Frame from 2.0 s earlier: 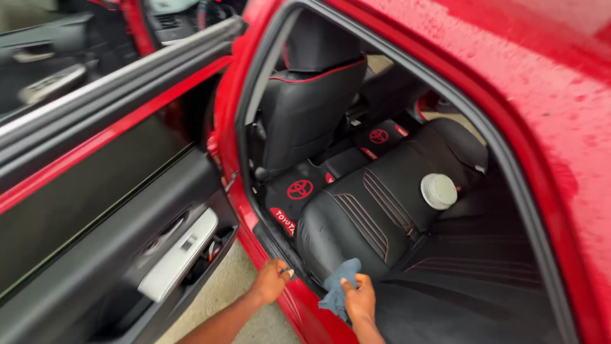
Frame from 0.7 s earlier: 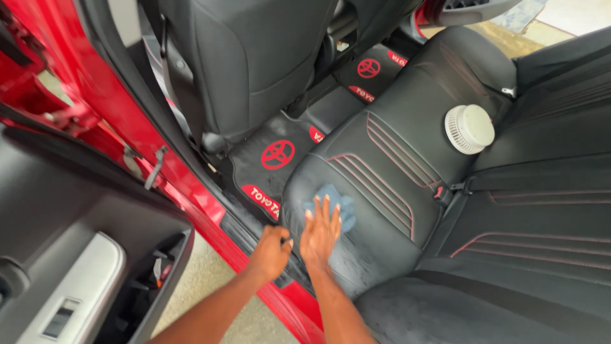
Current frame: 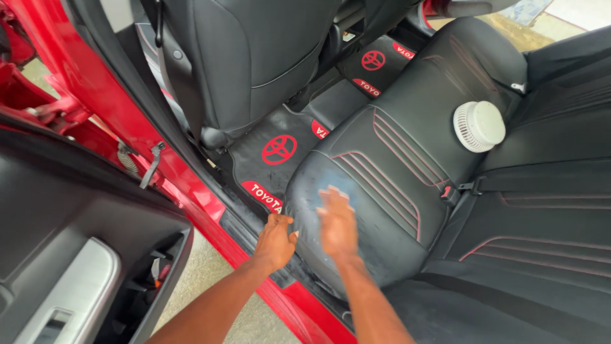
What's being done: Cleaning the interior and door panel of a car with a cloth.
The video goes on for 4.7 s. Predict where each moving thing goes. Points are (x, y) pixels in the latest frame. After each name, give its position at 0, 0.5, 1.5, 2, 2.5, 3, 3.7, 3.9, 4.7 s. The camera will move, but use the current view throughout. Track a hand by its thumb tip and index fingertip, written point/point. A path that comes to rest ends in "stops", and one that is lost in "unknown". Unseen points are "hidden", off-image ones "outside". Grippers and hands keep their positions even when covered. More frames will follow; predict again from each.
blue-grey cleaning cloth: (333, 198) (350, 198) (336, 244) (309, 213) (355, 272) (326, 138) (320, 159) (320, 206) (329, 204)
left hand: (293, 235)/(288, 220) (292, 230)/(286, 216) (284, 236)/(278, 222) (285, 237)/(278, 223) (287, 239)/(278, 224) (286, 240)/(275, 226) (283, 230)/(273, 217) (281, 231)/(271, 217) (284, 227)/(274, 212)
right hand: (321, 207)/(325, 191) (347, 216)/(349, 202) (351, 282)/(332, 266) (305, 235)/(296, 211) (376, 277)/(360, 282) (330, 165)/(318, 151) (321, 177)/(313, 165) (332, 229)/(310, 215) (335, 230)/(325, 207)

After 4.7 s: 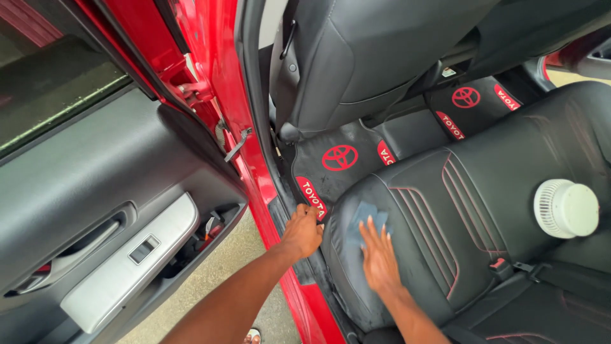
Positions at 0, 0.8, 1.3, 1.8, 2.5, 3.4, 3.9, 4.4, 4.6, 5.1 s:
blue-grey cleaning cloth: (368, 223) (373, 209) (363, 243) (368, 208) (383, 197) (352, 194) (321, 238) (338, 278) (340, 272) (358, 307)
left hand: (321, 228)/(315, 211) (320, 229)/(314, 214) (322, 211)/(317, 191) (298, 208)/(293, 173) (295, 221)/(292, 193) (300, 217)/(298, 197) (302, 229)/(300, 207) (308, 243)/(305, 222) (307, 245)/(305, 223) (320, 264)/(322, 241)
right hand: (365, 248)/(363, 223) (361, 225)/(366, 205) (363, 257)/(365, 241) (380, 202)/(383, 193) (395, 187)/(393, 184) (339, 201)/(343, 195) (334, 245)/(331, 237) (352, 298)/(357, 292) (363, 285)/(357, 274) (379, 321)/(373, 319)

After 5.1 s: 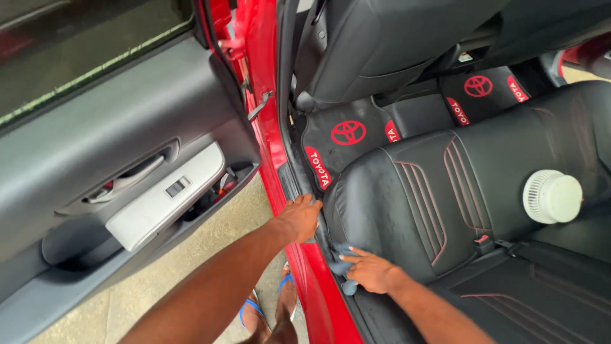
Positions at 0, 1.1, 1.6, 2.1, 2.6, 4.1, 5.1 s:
blue-grey cleaning cloth: (345, 266) (387, 198) (325, 219) (259, 176) (251, 78) hidden hidden
left hand: (315, 224)/(319, 204) (327, 221)/(329, 204) (298, 198)/(300, 175) (249, 162)/(249, 159) (172, 109)/(159, 75) unknown
right hand: (362, 278)/(357, 276) (361, 198)/(373, 182) (343, 213)/(340, 215) (287, 147)/(266, 146) (323, 32)/(290, 24) unknown

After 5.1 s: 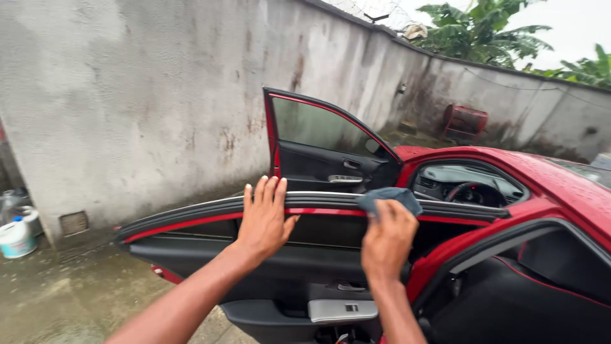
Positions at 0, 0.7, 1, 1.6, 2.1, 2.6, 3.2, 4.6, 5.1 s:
blue-grey cleaning cloth: (390, 201) (337, 199) (299, 196) (256, 191) (260, 205) (317, 211) (432, 227) (454, 252) (441, 249)
left hand: (295, 218)/(282, 180) (267, 213)/(269, 186) (258, 218)/(263, 188) (224, 231)/(198, 195) (207, 239)/(190, 204) (279, 234)/(290, 196) (354, 235)/(369, 205) (434, 277)/(452, 262) (443, 284)/(443, 275)
right hand: (379, 216)/(383, 201) (337, 210)/(338, 193) (298, 218)/(288, 199) (249, 207)/(244, 193) (266, 223)/(262, 212) (315, 228)/(323, 213) (427, 229)/(438, 227) (472, 242)/(479, 244) (446, 247)/(454, 244)

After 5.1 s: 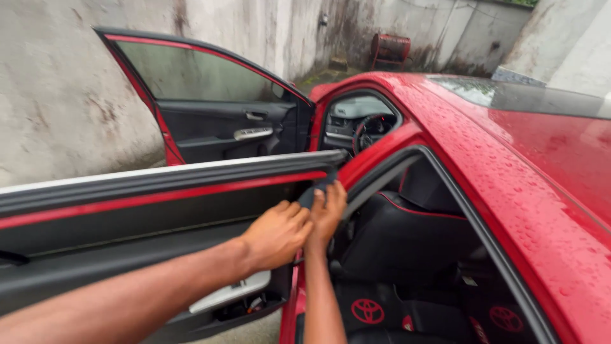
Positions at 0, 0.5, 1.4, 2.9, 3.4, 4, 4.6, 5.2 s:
blue-grey cleaning cloth: (316, 194) (301, 204) (300, 213) (294, 228) (293, 228) (312, 239) (312, 230) (312, 233)
red rear car door with black inner panel: (143, 250) (143, 250) (143, 250) (143, 250) (143, 250) (182, 234) (193, 225) (190, 225)
left hand: (298, 242)/(299, 230) (258, 254)/(266, 236) (256, 255)/(263, 238) (263, 245)/(286, 216) (265, 245)/(286, 214) (277, 243)/(293, 213) (291, 247)/(301, 224) (294, 245)/(303, 225)
right hand: (319, 190)/(330, 184) (305, 202)/(314, 194) (305, 216)/(311, 206) (297, 235)/(299, 219) (295, 233)/(296, 220) (314, 242)/(323, 230) (314, 231)/(313, 223) (313, 231)/(318, 223)

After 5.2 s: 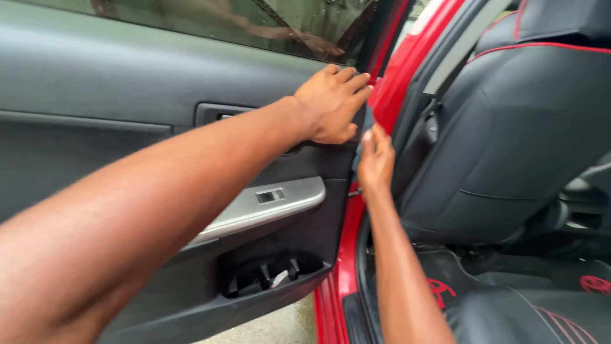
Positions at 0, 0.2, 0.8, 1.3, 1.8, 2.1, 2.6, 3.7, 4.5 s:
blue-grey cleaning cloth: (365, 139) (360, 185) (372, 119) (373, 104) (329, 42) (313, 45) (319, 46) (329, 69) (342, 90)
red rear car door with black inner panel: (158, 105) (165, 92) (146, 81) (143, 80) (127, 77) (123, 75) (117, 80) (117, 76) (119, 68)
left hand: (350, 130)/(367, 86) (343, 130)/(370, 85) (352, 122)/(368, 66) (341, 95)/(335, 74) (302, 65)/(301, 45) (275, 60)/(269, 54) (269, 54)/(268, 45) (267, 59)/(267, 50) (266, 62)/(269, 45)
right hand: (368, 131)/(374, 122) (364, 170)/(365, 160) (377, 116)/(376, 102) (377, 106)/(378, 93) (337, 61)/(329, 50) (325, 56)/(315, 49) (323, 60)/(314, 52) (318, 87)/(323, 67) (327, 102)/(329, 78)

